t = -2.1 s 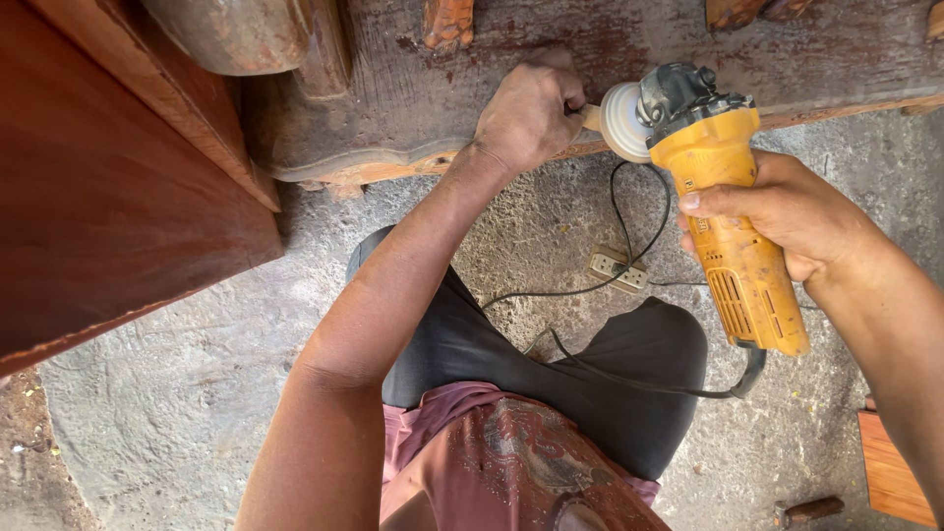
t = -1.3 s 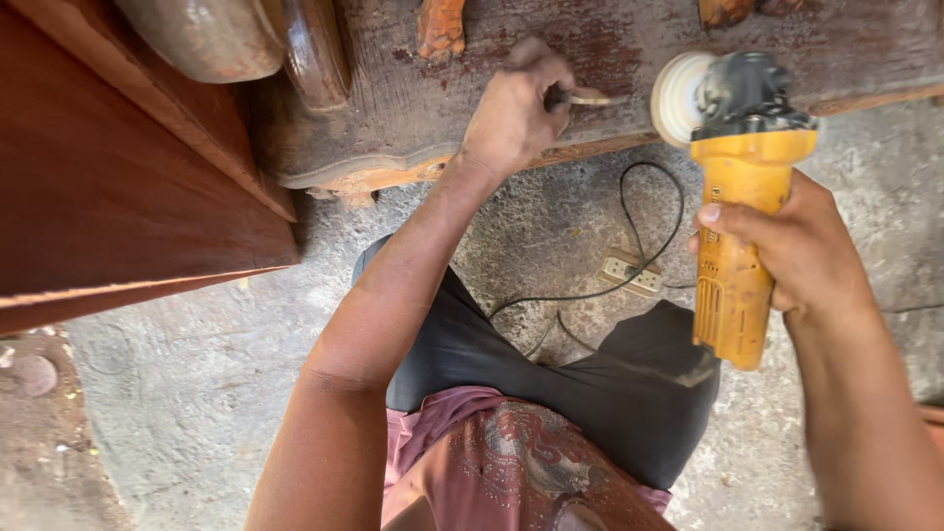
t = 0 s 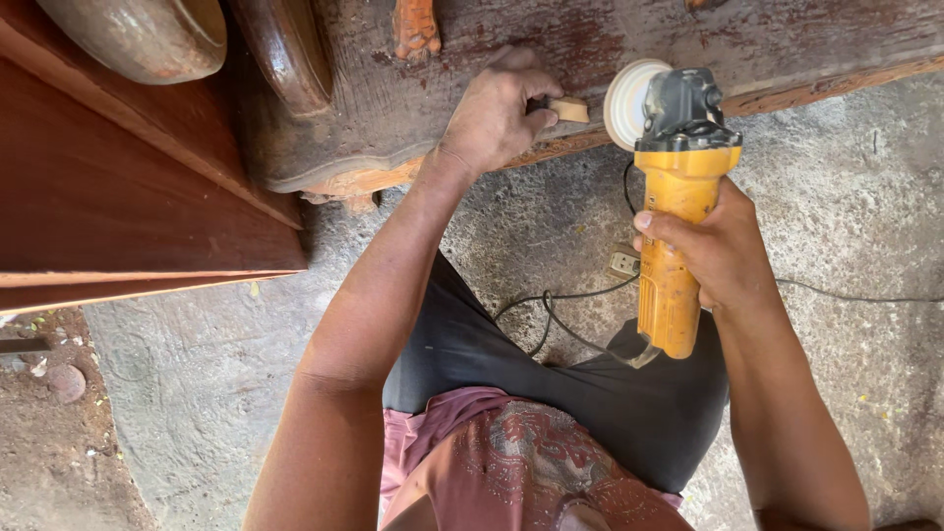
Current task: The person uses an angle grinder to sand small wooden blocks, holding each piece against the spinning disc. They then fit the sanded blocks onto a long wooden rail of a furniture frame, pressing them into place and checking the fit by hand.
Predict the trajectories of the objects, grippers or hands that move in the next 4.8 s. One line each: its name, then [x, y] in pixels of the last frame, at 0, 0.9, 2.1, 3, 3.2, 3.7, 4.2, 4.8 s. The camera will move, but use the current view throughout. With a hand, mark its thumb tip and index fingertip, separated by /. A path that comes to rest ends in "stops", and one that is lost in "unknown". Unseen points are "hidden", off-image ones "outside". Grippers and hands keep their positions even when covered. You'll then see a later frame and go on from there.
yellow angle grinder: [679, 204] [687, 233] [614, 272] [617, 268] [617, 267] [617, 266] [616, 265] [621, 285]
small pale wooden block: [568, 111] [570, 94] [613, 127] [614, 130] [613, 129] [614, 128] [612, 128] [614, 81]
left hand: [554, 118]/[552, 99] [545, 94]/[556, 62] [593, 121]/[605, 115] [596, 121]/[605, 119] [595, 122]/[604, 120] [595, 123]/[603, 119] [597, 120]/[603, 121] [593, 88]/[600, 78]
right hand: [644, 221]/[657, 181] [665, 247]/[667, 210] [634, 268]/[591, 241] [642, 265]/[595, 237] [642, 264]/[594, 238] [643, 263]/[595, 237] [642, 264]/[594, 237] [647, 283]/[600, 255]

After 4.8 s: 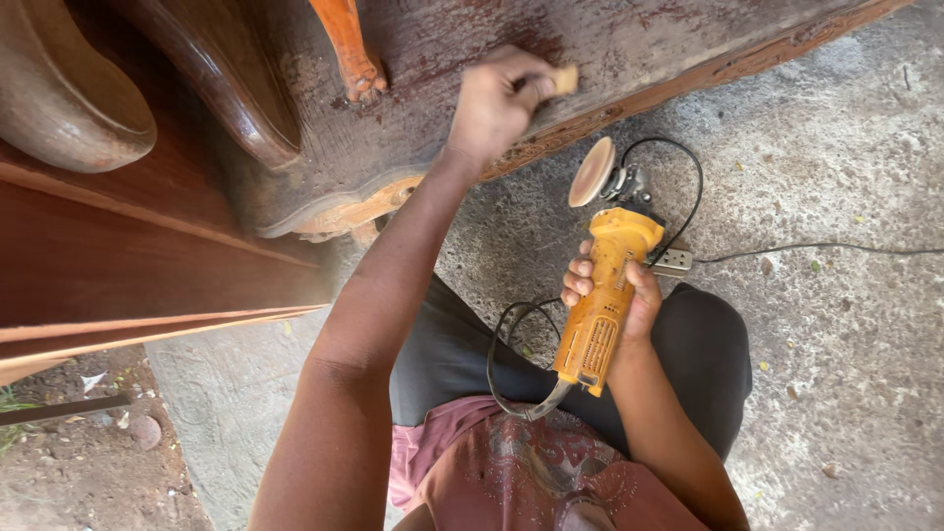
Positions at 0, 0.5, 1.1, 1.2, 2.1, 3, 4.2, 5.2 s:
yellow angle grinder: [609, 274] [664, 255] [671, 204] [665, 199] outside hidden hidden hidden
small pale wooden block: [562, 80] [526, 66] [526, 66] [526, 66] [602, 94] hidden hidden hidden
left hand: [548, 89]/[553, 79] [545, 286]/[537, 236] [573, 336]/[603, 288] [586, 350]/[589, 266] [476, 14]/outside unknown
right hand: [638, 269]/[589, 248] [670, 259]/[647, 231] [642, 212]/[641, 190] [642, 211]/[634, 187] [568, 98]/[595, 48] unknown

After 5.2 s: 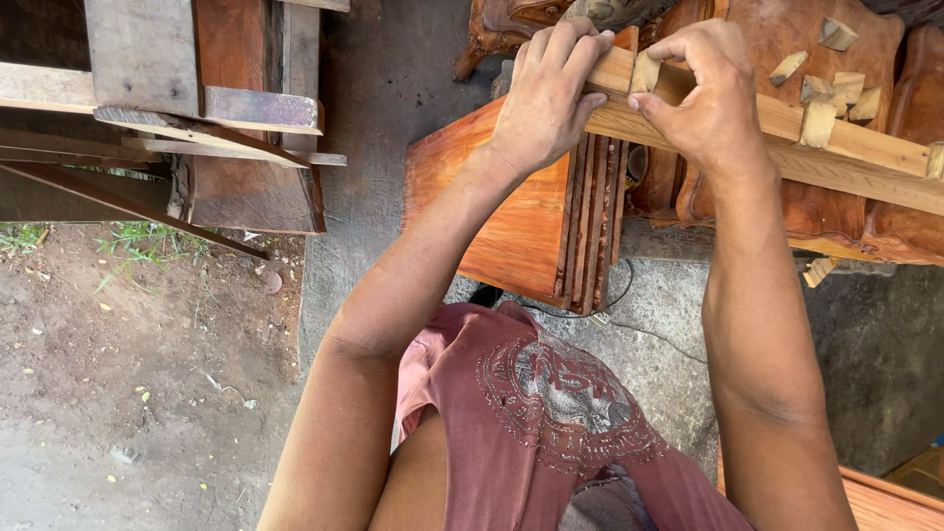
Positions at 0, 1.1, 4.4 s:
left hand: [599, 98]/[609, 32] [596, 99]/[608, 34] [605, 114]/[619, 56]
right hand: [636, 101]/[659, 61] [636, 103]/[663, 49] [693, 187]/[701, 170]

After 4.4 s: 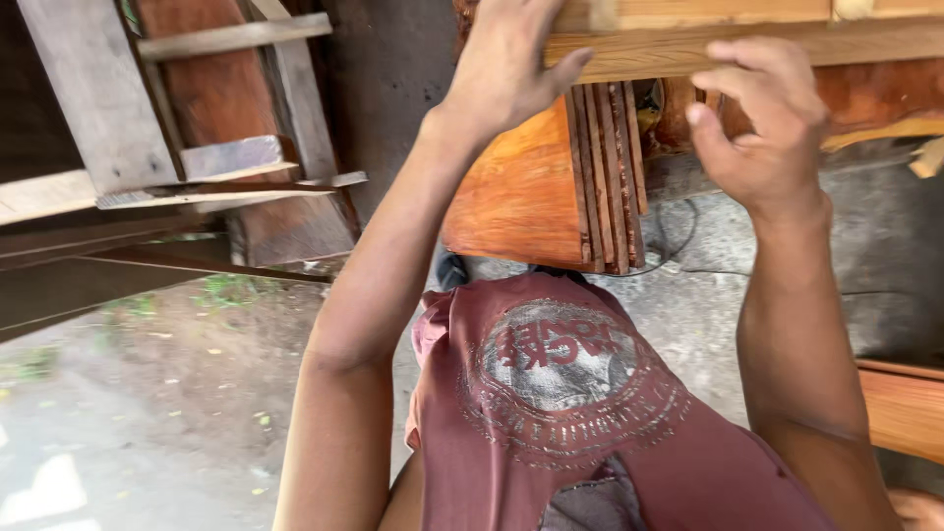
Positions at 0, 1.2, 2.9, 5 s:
small pale wooden block: [602, 13] [487, 23] [492, 30] outside
left hand: [584, 55]/outside [496, 4]/outside [491, 32]/[476, 22] unknown
right hand: [703, 107]/[707, 86] [567, 59]/outside [562, 46]/[586, 2] [621, 17]/[614, 17]

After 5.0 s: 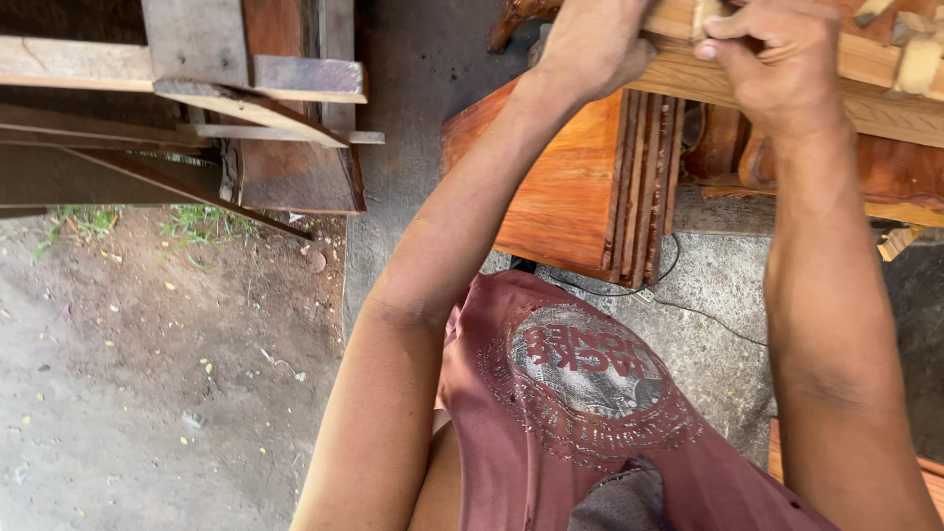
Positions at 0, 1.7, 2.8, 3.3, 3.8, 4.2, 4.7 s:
small pale wooden block: [708, 19] [789, 22] [714, 15] [676, 12] [646, 6] [618, 5] [606, 7]
right hand: [706, 40]/[702, 37] [773, 69]/outside [691, 66]/outside [655, 60]/[699, 15] [658, 58]/[697, 6] [651, 54]/outside [638, 53]/[669, 28]

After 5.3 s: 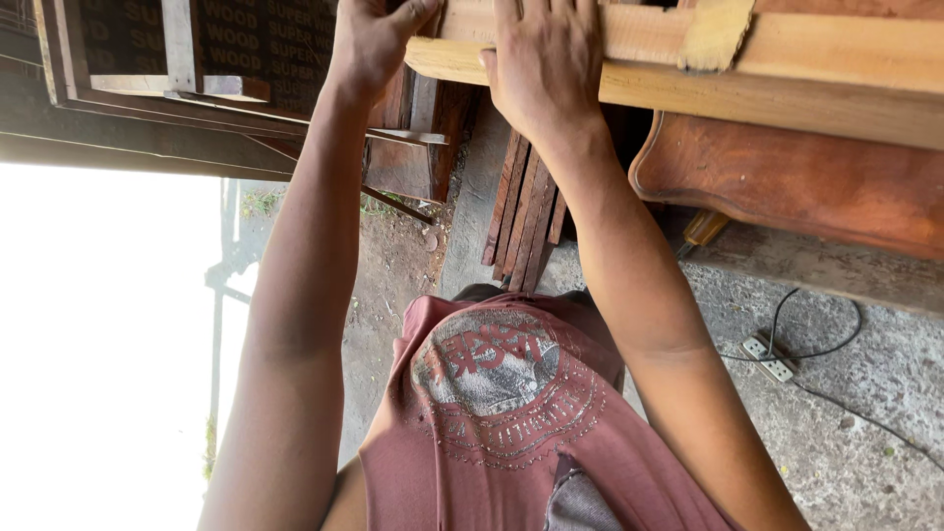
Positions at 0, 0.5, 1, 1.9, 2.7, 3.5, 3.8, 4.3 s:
small pale wooden block: [432, 18] [428, 38] [430, 36] hidden hidden hidden hidden hidden
white power strip: [767, 358] [767, 358] [767, 358] [767, 358] [767, 358] [782, 362] [789, 363] [819, 377]
left hand: outside/[437, 4] [450, 70]/[436, 10] [445, 87]/outside [496, 266]/[495, 274] [693, 448]/[697, 435] [810, 359]/[796, 353] [726, 383]/[721, 379] [690, 376]/[699, 366]
right hand: [484, 52]/outside [479, 72]/[504, 1] [484, 68]/outside [626, 374]/[630, 357] outside [762, 424]/[759, 427] [834, 423]/[828, 396] [847, 388]/[816, 369]

